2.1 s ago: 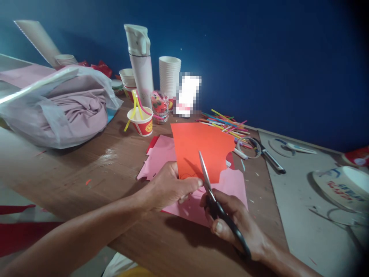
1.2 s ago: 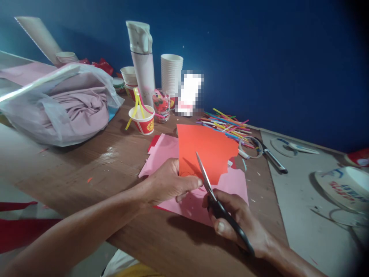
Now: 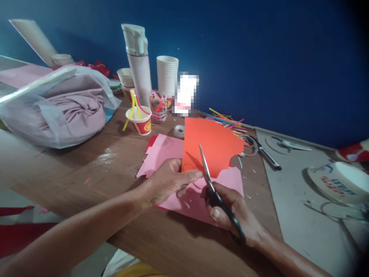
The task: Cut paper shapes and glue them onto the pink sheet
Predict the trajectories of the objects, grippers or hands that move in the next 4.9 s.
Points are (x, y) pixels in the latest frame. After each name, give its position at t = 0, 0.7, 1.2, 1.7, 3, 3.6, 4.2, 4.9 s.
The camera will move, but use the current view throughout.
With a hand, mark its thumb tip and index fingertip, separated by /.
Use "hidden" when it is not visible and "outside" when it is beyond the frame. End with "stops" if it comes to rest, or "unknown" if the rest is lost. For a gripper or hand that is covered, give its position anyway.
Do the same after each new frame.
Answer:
orange-red paper sheet: (211, 145) (210, 154) (210, 156) (212, 155) (218, 159) (221, 159) (220, 161) (219, 163)
black-handled scissors: (214, 194) (212, 198) (211, 199) (211, 199) (210, 197) stops
left hand: (203, 173)/(190, 181) (199, 178)/(191, 184) (197, 180)/(189, 184) (197, 181)/(192, 187) (203, 176)/(195, 182) (198, 179)/(192, 186) (196, 180)/(190, 184) (195, 182)/(191, 185)
right hand: (209, 211)/(205, 202) (207, 220)/(206, 211) (208, 221)/(209, 214) (207, 220)/(212, 213) (205, 213)/(199, 203) (205, 217)/(199, 207) (205, 219)/(206, 217) (203, 218)/(208, 217)

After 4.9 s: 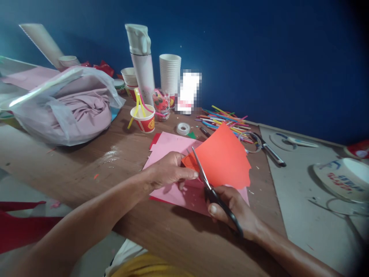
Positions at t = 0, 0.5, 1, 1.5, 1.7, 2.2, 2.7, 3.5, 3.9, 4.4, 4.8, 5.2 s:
orange-red paper sheet: (222, 158) (227, 160) (230, 165) (229, 163) (228, 162) (232, 159) (238, 159) (241, 161) (241, 162) (246, 161) (230, 163) (233, 162)
black-handled scissors: (210, 192) (214, 183) (217, 190) (218, 190) (218, 190) (218, 186) (215, 191) (213, 190) stops
left hand: (198, 176)/(194, 179) (207, 168)/(202, 169) (207, 178)/(210, 177) (203, 174)/(204, 175) (201, 173)/(204, 175) (202, 170)/(203, 163) (204, 166)/(198, 176) (206, 168)/(203, 174) (204, 168)/(202, 176) (201, 168)/(199, 175) stops
right hand: (206, 210)/(211, 211) (217, 190)/(206, 203) (226, 195)/(203, 198) (227, 194)/(206, 207) (221, 197)/(209, 213) (219, 197)/(213, 208) (215, 205)/(210, 209) stops

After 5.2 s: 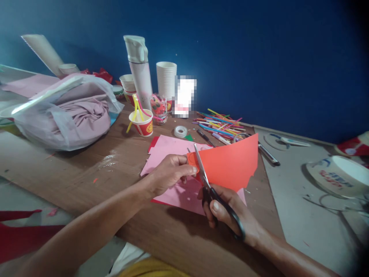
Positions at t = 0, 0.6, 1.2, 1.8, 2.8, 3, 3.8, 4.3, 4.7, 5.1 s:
orange-red paper sheet: (227, 162) (234, 167) (238, 171) (239, 178) (243, 183) (244, 185) (243, 181) (246, 184) (253, 186) (260, 186)
black-handled scissors: (208, 189) (208, 190) (211, 189) (208, 190) (207, 193) (206, 193) (210, 189) (211, 189) (222, 187) (223, 185)
left hand: (198, 169)/(196, 174) (196, 169)/(195, 174) (202, 167)/(199, 175) (197, 167)/(198, 173) (194, 171)/(193, 173) (193, 173)/(194, 175) (198, 169)/(197, 172) (204, 161)/(205, 166) (210, 157)/(208, 165) (215, 160)/(215, 168)
right hand: (209, 203)/(207, 209) (208, 202)/(209, 210) (209, 203)/(206, 210) (207, 202)/(206, 212) (206, 207)/(206, 211) (206, 208)/(205, 210) (208, 204)/(206, 205) (211, 206)/(202, 201) (225, 208)/(208, 195) (228, 208)/(207, 191)

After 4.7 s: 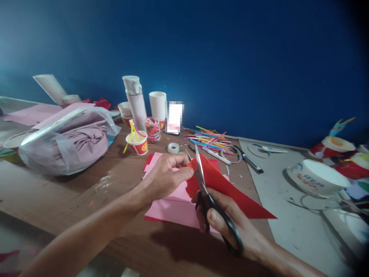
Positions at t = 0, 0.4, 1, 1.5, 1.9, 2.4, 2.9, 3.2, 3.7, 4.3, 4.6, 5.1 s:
orange-red paper sheet: (227, 191) (231, 191) (231, 188) (230, 187) (233, 189) (232, 191) (237, 197) (236, 197) (235, 196) (234, 191) (231, 195) (228, 193)
left hand: (194, 170)/(193, 177) (197, 172)/(198, 179) (199, 173)/(194, 178) (199, 174)/(195, 179) (201, 174)/(196, 180) (199, 174)/(196, 180) (195, 176)/(199, 180) (196, 178)/(200, 180) (196, 176)/(196, 181) (201, 172)/(200, 178) (196, 173)/(192, 178) (196, 177)/(197, 177)
right hand: (206, 212)/(196, 204) (208, 211)/(195, 200) (211, 211)/(199, 203) (210, 213)/(197, 203) (209, 215)/(198, 204) (209, 213)/(197, 204) (207, 216)/(198, 210) (206, 215)/(200, 211) (205, 213)/(199, 209) (210, 212)/(198, 205) (205, 215)/(198, 212) (202, 217)/(196, 209)

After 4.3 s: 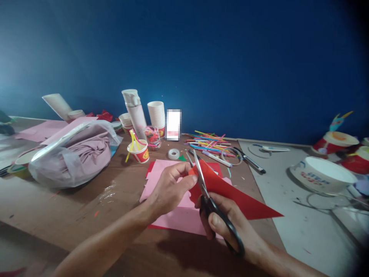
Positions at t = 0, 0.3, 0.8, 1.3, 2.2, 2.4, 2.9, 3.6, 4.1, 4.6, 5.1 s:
orange-red paper sheet: (231, 194) (227, 197) (225, 196) (223, 193) (230, 194) (228, 194) (226, 193) (229, 195) (227, 194) stops
left hand: (198, 176)/(198, 183) (194, 178)/(190, 183) (193, 182)/(195, 182) (192, 181)/(194, 181) (195, 173)/(197, 181) (195, 173)/(194, 181) (194, 175)/(189, 182) (197, 175)/(194, 183) (197, 175)/(194, 184) (194, 177)/(189, 185) (192, 180)/(189, 188)
right hand: (208, 216)/(198, 210) (203, 220)/(198, 217) (201, 222)/(197, 214) (202, 219)/(200, 215) (205, 213)/(198, 208) (206, 214)/(199, 211) (205, 216)/(199, 212) (212, 215)/(206, 222) (211, 217)/(204, 220) (207, 220)/(199, 213) (203, 222)/(200, 214)

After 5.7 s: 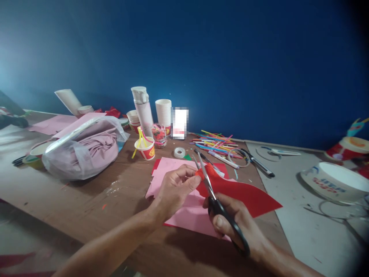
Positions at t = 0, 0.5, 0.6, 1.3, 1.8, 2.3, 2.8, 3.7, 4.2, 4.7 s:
orange-red paper sheet: (238, 193) (238, 200) (238, 200) (239, 200) (244, 204) (246, 209) (246, 211) (245, 210) (247, 212) (245, 207)
left hand: (202, 177)/(204, 179) (197, 177)/(198, 182) (197, 177)/(199, 180) (195, 179)/(194, 184) (200, 177)/(200, 180) (200, 182)/(199, 187) (199, 185)/(199, 188) (194, 190)/(194, 190) stops
right hand: (211, 220)/(205, 210) (210, 223)/(207, 216) (209, 222)/(207, 215) (208, 220)/(207, 217) (208, 218)/(205, 210) (210, 224)/(203, 213) (209, 226)/(203, 216) (212, 232)/(204, 220) (214, 231)/(204, 218) (212, 230)/(207, 222)

